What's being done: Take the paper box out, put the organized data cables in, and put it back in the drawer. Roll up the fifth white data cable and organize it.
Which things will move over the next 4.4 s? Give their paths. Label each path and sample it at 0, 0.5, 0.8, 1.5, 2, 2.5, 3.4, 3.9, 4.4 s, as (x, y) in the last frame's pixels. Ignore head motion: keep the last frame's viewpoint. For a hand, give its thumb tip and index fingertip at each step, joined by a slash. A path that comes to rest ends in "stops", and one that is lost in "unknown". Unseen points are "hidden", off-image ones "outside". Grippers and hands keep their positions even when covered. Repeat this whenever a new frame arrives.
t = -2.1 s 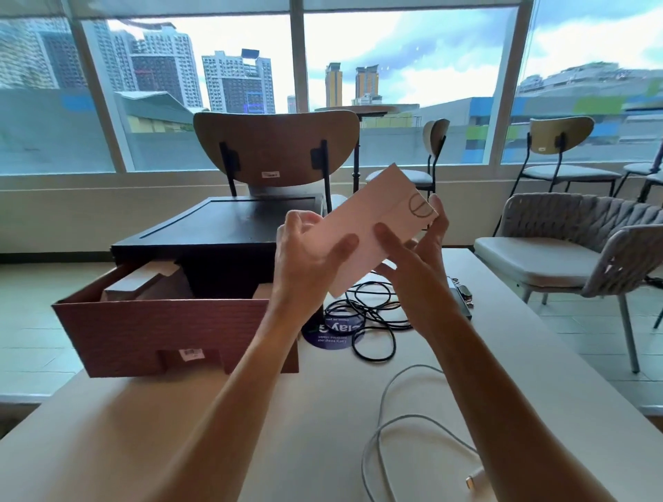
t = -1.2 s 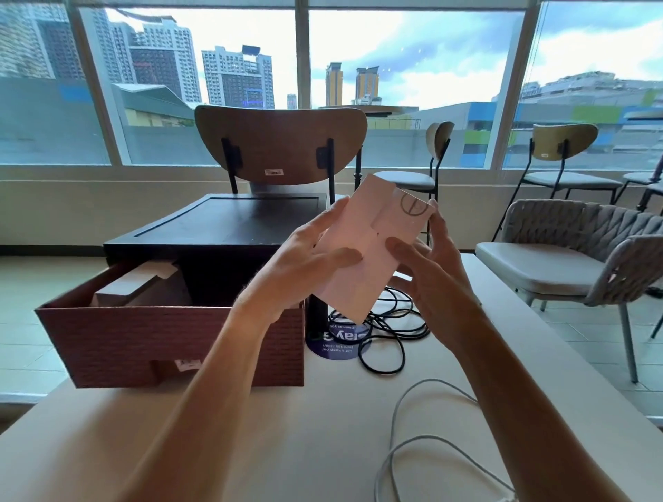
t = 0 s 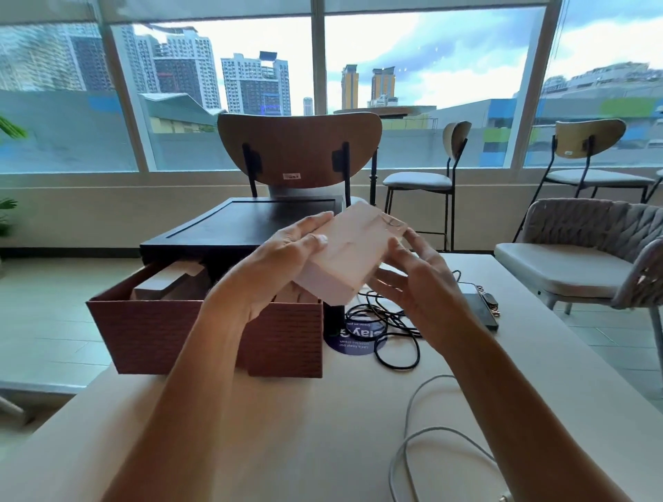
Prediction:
white paper box: (350, 252) (243, 278) (266, 277) (274, 282) (278, 285) hidden hidden hidden hidden
reddish-brown drawer: (197, 335) (197, 335) (197, 335) (197, 335) (211, 340) (225, 316) (222, 306) (232, 305) (232, 305)
white data cable: (430, 432) (430, 432) (430, 432) (430, 432) (430, 432) (430, 432) (430, 432) (476, 497) (467, 437)
left hand: (325, 236)/(336, 212) (215, 253)/(232, 261) (240, 255)/(252, 266) (260, 276)/(244, 299) (275, 330)/(286, 280) (281, 295)/(265, 242) (301, 296)/(298, 252) (410, 453)/(395, 434) (401, 331)/(397, 333)
right hand: (388, 243)/(384, 225) (308, 278)/(319, 255) (316, 275)/(327, 256) (321, 252)/(332, 239) (328, 252)/(334, 237) (330, 250)/(333, 237) (344, 293)/(352, 259) (450, 425)/(445, 420) (450, 353)/(453, 353)

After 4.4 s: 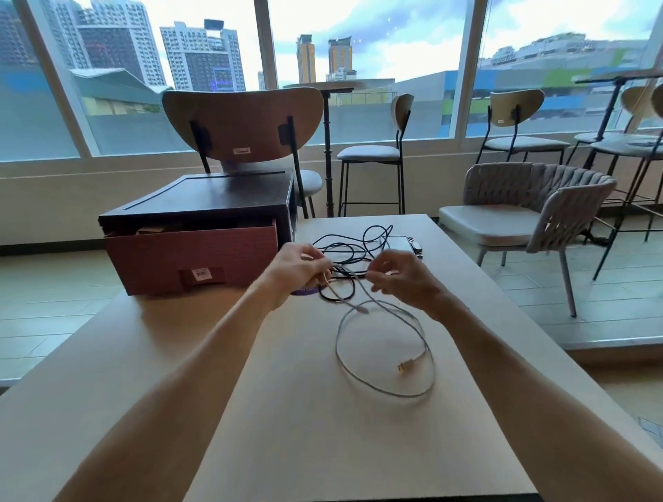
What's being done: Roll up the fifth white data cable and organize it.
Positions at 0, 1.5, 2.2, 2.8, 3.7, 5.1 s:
white data cable: (381, 333) (330, 266) (306, 261) (327, 188) (336, 197) (331, 181)
left hand: (330, 263)/(328, 265) (340, 203)/(349, 207) (321, 182)/(319, 196) (312, 171)/(315, 178) (320, 198)/(320, 202) (310, 194)/(310, 197)
right hand: (367, 275)/(370, 275) (348, 173)/(341, 169) (360, 198)/(344, 205) (347, 181)/(333, 180) (372, 185)/(355, 187) (355, 189)/(337, 190)

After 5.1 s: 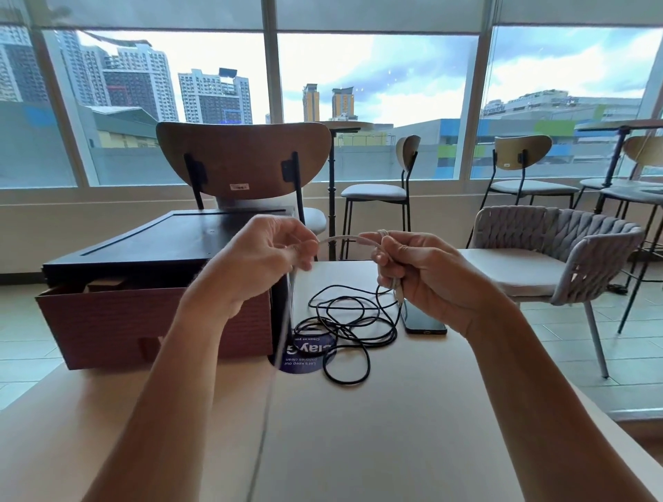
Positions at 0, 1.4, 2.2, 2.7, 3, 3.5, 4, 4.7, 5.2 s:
white data cable: (357, 241) (393, 267) (372, 245) (407, 226) (421, 236) (383, 245) (365, 251) (371, 268) (369, 263)
left hand: (320, 249)/(319, 253) (367, 291)/(375, 284) (329, 217)/(322, 229) (352, 266)/(365, 258) (374, 290)/(383, 287) (345, 222)/(345, 226) (292, 166)/(321, 191) (357, 251)/(363, 242) (349, 252)/(348, 252)
right hand: (380, 243)/(355, 244) (410, 223)/(392, 232) (382, 238)/(350, 250) (425, 207)/(418, 195) (431, 218)/(414, 203) (389, 232)/(366, 247) (378, 247)/(343, 262) (378, 244)/(351, 263) (373, 240)/(379, 244)

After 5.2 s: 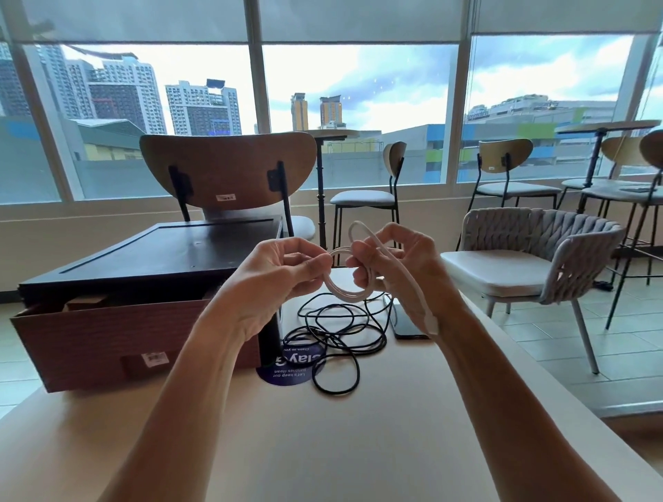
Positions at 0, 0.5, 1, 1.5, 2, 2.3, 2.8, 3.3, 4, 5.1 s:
white data cable: (352, 272) (358, 279) (365, 280) (344, 273) (347, 270) (339, 276) (327, 266) (335, 260) (389, 241) (350, 248)
left hand: (332, 262)/(331, 261) (347, 267)/(331, 253) (282, 272)/(286, 273) (293, 244)/(296, 246) (309, 247)/(314, 251) (312, 252)/(333, 255) (328, 281)/(319, 255) (333, 266)/(318, 265) (325, 327)/(322, 315) (335, 282)/(340, 283)
right hand: (355, 249)/(361, 253) (361, 256)/(373, 261) (374, 252)/(373, 261) (359, 257)/(356, 258) (362, 256)/(357, 259) (351, 261)/(351, 261) (343, 254)/(344, 255) (349, 248)/(352, 248) (410, 229)/(409, 230) (368, 241)/(359, 241)

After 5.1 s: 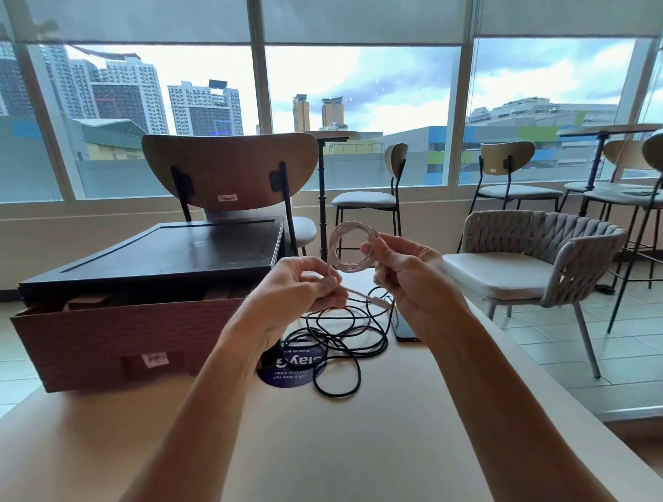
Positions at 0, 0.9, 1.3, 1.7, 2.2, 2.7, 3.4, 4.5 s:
white data cable: (352, 249) (339, 282) (330, 282) (342, 285) (338, 293) (340, 292) (333, 306) (326, 283)
left hand: (337, 283)/(342, 284) (335, 251)/(342, 243) (326, 256)/(328, 255) (333, 262)/(347, 254) (335, 272)/(339, 267) (328, 269)/(341, 267) (349, 270)/(346, 276) (331, 263)/(327, 255)
right hand: (370, 243)/(362, 242) (354, 263)/(346, 262) (351, 276)/(346, 264) (357, 274)/(358, 263) (360, 287)/(344, 269) (347, 282)/(352, 280) (345, 297)/(355, 289) (378, 244)/(381, 233)

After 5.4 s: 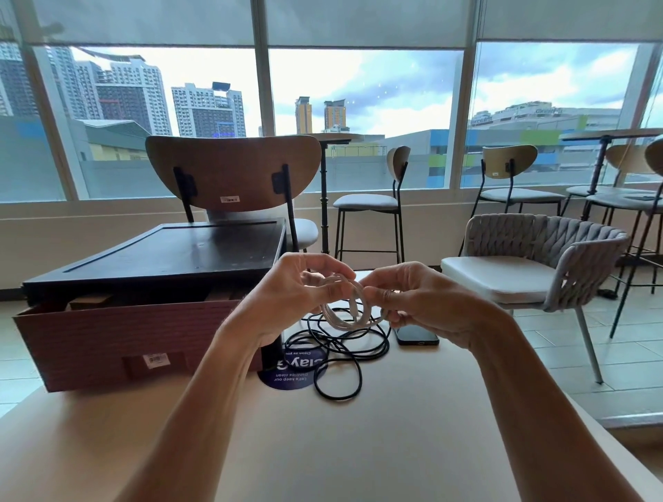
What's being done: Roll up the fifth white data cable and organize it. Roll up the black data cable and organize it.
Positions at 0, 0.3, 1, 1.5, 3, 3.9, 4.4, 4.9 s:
white data cable: (347, 304) (352, 305) (359, 287) (354, 293) (352, 308) (208, 427) (179, 443) (149, 448)
left hand: (353, 290)/(355, 281) (363, 290)/(349, 274) (368, 281)/(366, 274) (335, 277)/(338, 272) (329, 279)/(328, 276) (205, 392)/(203, 390) (177, 429)/(170, 420) (293, 347)/(297, 344)
right hand: (361, 293)/(352, 299) (355, 303)/(351, 305) (363, 279)/(356, 290) (363, 280)/(361, 268) (358, 297)/(352, 286) (237, 413)/(238, 407) (227, 421)/(223, 418) (355, 358)/(340, 348)

